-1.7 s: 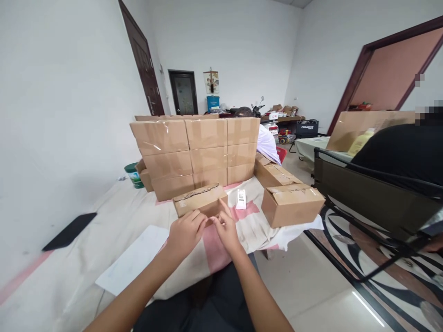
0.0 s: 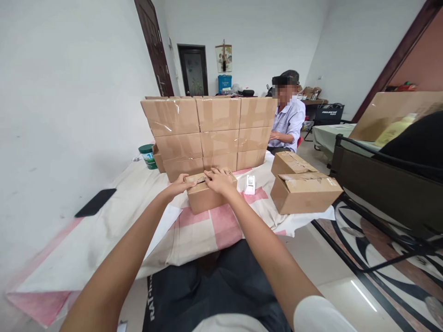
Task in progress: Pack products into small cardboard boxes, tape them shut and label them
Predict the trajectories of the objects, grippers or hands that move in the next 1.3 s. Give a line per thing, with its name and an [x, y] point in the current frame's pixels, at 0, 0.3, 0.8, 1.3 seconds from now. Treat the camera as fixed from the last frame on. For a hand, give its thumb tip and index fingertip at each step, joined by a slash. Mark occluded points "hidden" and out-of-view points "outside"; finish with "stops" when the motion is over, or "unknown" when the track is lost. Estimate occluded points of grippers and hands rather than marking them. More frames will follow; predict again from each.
left hand: [197, 184]/[189, 175] [194, 178]/[188, 175] [170, 209]/[164, 200] [158, 208]/[158, 208]

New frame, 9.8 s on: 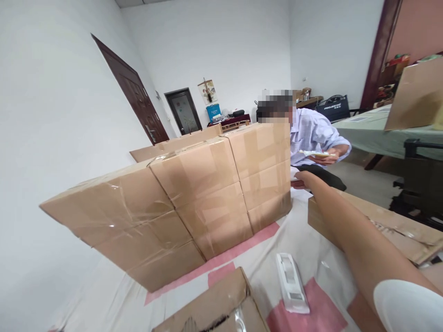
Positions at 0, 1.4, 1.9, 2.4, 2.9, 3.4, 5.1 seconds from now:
small cardboard box with torn seam: [215, 311] [215, 311] [215, 311] [215, 311] [215, 311] [209, 307] outside
yellow sticker label sheet: [323, 158] [323, 158] [336, 198] outside outside outside [258, 289]

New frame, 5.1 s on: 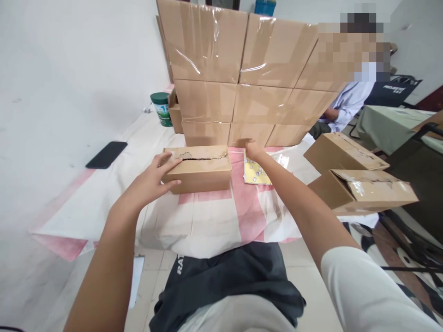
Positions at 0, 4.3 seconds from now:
small taped cardboard box: [361, 192] [378, 197]
left hand: [181, 180]/[181, 161] [372, 225]/[362, 196]

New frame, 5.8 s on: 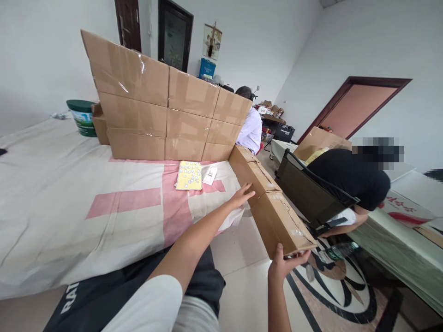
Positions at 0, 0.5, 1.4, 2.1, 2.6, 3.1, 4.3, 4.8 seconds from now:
small cardboard box with torn seam: [282, 224] [282, 222] [288, 216] [265, 187] [250, 169] stops
small taped cardboard box: [256, 182] [257, 181] [257, 179] [242, 155] stops
green canister: [83, 118] [83, 118] [83, 118] [83, 118] [83, 118] [83, 118] outside [96, 161]
small cardboard box with flaps: [100, 125] [100, 125] [100, 125] [100, 125] [100, 125] [100, 125] outside [91, 187]
right hand: [279, 242]/[310, 250] [281, 240]/[310, 247] [287, 235]/[313, 241] [260, 203]/[285, 205] [239, 177]/[264, 181] [189, 154]/[195, 159] [55, 122]/[67, 124] [129, 185]/[130, 178]

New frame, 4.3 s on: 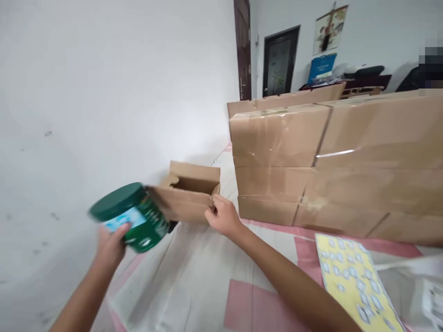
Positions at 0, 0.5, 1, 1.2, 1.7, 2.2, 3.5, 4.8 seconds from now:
white tape dispenser: [428, 300] [428, 300] [428, 300] [428, 300] [428, 300] [428, 300] [428, 300] [436, 318]
green canister: [132, 219] [238, 294] [254, 295] [259, 295] [253, 300] [253, 300] [253, 300] hidden
small cardboard box with flaps: [188, 196] [231, 313] [236, 298] [228, 305] [227, 287] [228, 298] [243, 304] [247, 271]
left hand: [145, 213]/[141, 203] [217, 302]/[234, 244] unknown
right hand: [210, 210]/[216, 213] [270, 328]/[270, 313] [298, 320]/[292, 304] [305, 317]/[296, 296] [259, 284]/[271, 289] [262, 281]/[270, 291] [286, 280]/[275, 233] outside

